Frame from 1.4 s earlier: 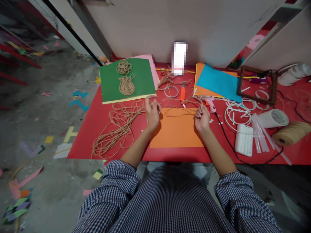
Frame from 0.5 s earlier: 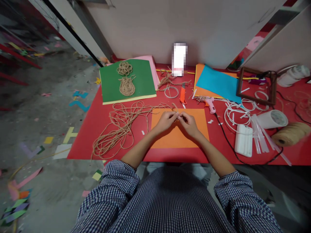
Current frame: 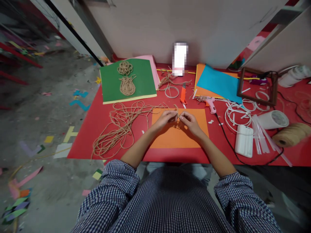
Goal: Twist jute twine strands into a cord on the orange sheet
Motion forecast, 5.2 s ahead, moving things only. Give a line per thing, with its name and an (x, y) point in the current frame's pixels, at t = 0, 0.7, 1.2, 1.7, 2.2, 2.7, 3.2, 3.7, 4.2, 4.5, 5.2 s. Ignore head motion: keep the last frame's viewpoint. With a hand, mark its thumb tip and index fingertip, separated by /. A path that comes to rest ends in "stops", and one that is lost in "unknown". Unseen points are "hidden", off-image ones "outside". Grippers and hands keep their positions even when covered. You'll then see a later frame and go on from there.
braided jute twine cord: (178, 115) (177, 112) (170, 111) (172, 111) (179, 110) (179, 111) (178, 112) (181, 111) (183, 111) (180, 112) (192, 107)
left hand: (178, 112)/(175, 121) (181, 114)/(175, 122) (172, 105)/(172, 113) unknown
right hand: (180, 116)/(180, 120) (179, 116)/(179, 120) (169, 132)/(172, 134) (176, 123)/(173, 120) (179, 116)/(178, 118) (178, 118)/(176, 122) (179, 119)/(178, 124) (181, 119)/(180, 121) (182, 115)/(180, 117) (181, 114)/(178, 119) (201, 106)/(196, 111)

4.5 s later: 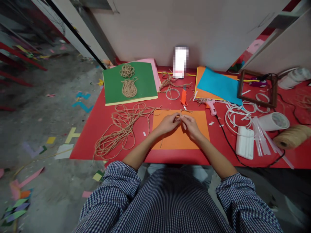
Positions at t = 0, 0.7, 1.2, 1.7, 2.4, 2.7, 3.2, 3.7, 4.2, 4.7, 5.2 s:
braided jute twine cord: (181, 113) (193, 109) (180, 113) (181, 115) (178, 114) (178, 114) (175, 114) (170, 115) (175, 115) stops
left hand: (181, 121)/(182, 120) (168, 107)/(169, 106) (181, 117)/(179, 122) (181, 115)/(180, 120) (181, 117)/(179, 123) (181, 118)/(180, 123) (179, 115)/(176, 122) (170, 105)/(171, 112) (175, 109)/(173, 114) stops
right hand: (182, 115)/(179, 121) (201, 107)/(197, 113) (181, 117)/(181, 123) (183, 116)/(185, 122) (181, 119)/(182, 123) (181, 118)/(182, 123) (178, 124)/(175, 121) (171, 144)/(169, 141) (187, 117)/(185, 113) (184, 116)/(183, 111) (184, 119)/(180, 118)

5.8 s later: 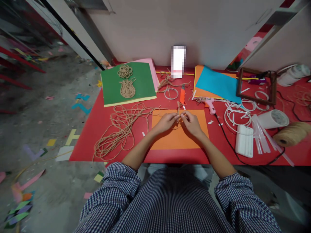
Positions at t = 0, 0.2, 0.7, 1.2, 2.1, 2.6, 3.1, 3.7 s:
left hand: (179, 116)/(177, 122) (179, 116)/(178, 122) (178, 118)/(177, 123) (177, 119)/(179, 114) (176, 120)/(178, 114) (166, 109)/(169, 106) (168, 108)/(171, 109) (179, 116)/(181, 117)

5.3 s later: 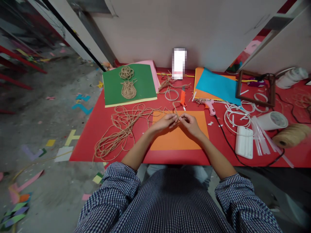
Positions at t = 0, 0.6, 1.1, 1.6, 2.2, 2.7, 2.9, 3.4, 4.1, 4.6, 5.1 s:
braided jute twine cord: (177, 113) (176, 114) (177, 114) (173, 115) (175, 115) (177, 115) (178, 115) (177, 114) (176, 115) (185, 115) (186, 113)
left hand: (179, 117)/(176, 122) (180, 118)/(177, 124) (180, 117)/(175, 123) (176, 111)/(175, 117) (177, 112)/(173, 118) (177, 119)/(176, 123) (177, 121)/(177, 124) (174, 116)/(176, 116) (180, 123)/(178, 125) (174, 116)/(171, 120) (166, 107)/(168, 109)

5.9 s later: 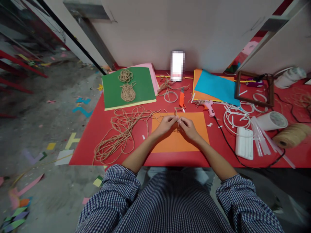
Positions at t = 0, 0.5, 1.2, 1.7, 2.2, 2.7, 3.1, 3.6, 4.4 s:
braided jute twine cord: (176, 115) (178, 118) (176, 117) (172, 114) (170, 119) (171, 118) (177, 116) (178, 116) (175, 115)
left hand: (179, 117)/(177, 123) (179, 117)/(177, 126) (179, 121)/(176, 128) (176, 117)/(173, 124) (171, 109)/(169, 116) (170, 108)/(169, 116) (178, 119)/(177, 124) (175, 121)/(176, 124) (179, 123)/(180, 122)
right hand: (178, 120)/(180, 127) (180, 120)/(182, 126) (182, 117)/(184, 125) (176, 125)/(177, 127) (170, 135)/(172, 136) (182, 125)/(180, 119) (177, 121)/(177, 121) (177, 121)/(176, 124) (178, 122)/(177, 122)

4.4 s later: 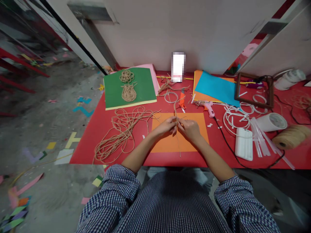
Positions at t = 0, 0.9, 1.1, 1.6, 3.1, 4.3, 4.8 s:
braided jute twine cord: (175, 115) (195, 112) (188, 112) (178, 115) (173, 118) (177, 115) (176, 116)
left hand: (179, 123)/(180, 122) (167, 111)/(168, 111) (165, 108)/(166, 107) (179, 118)/(176, 124) (172, 110)/(172, 116) (176, 121)/(176, 122) (173, 117)/(176, 117)
right hand: (179, 123)/(178, 122) (205, 108)/(202, 113) (194, 111)/(191, 116) (180, 119)/(181, 125) (172, 131)/(174, 134) (178, 121)/(176, 125) (180, 122)/(179, 124)

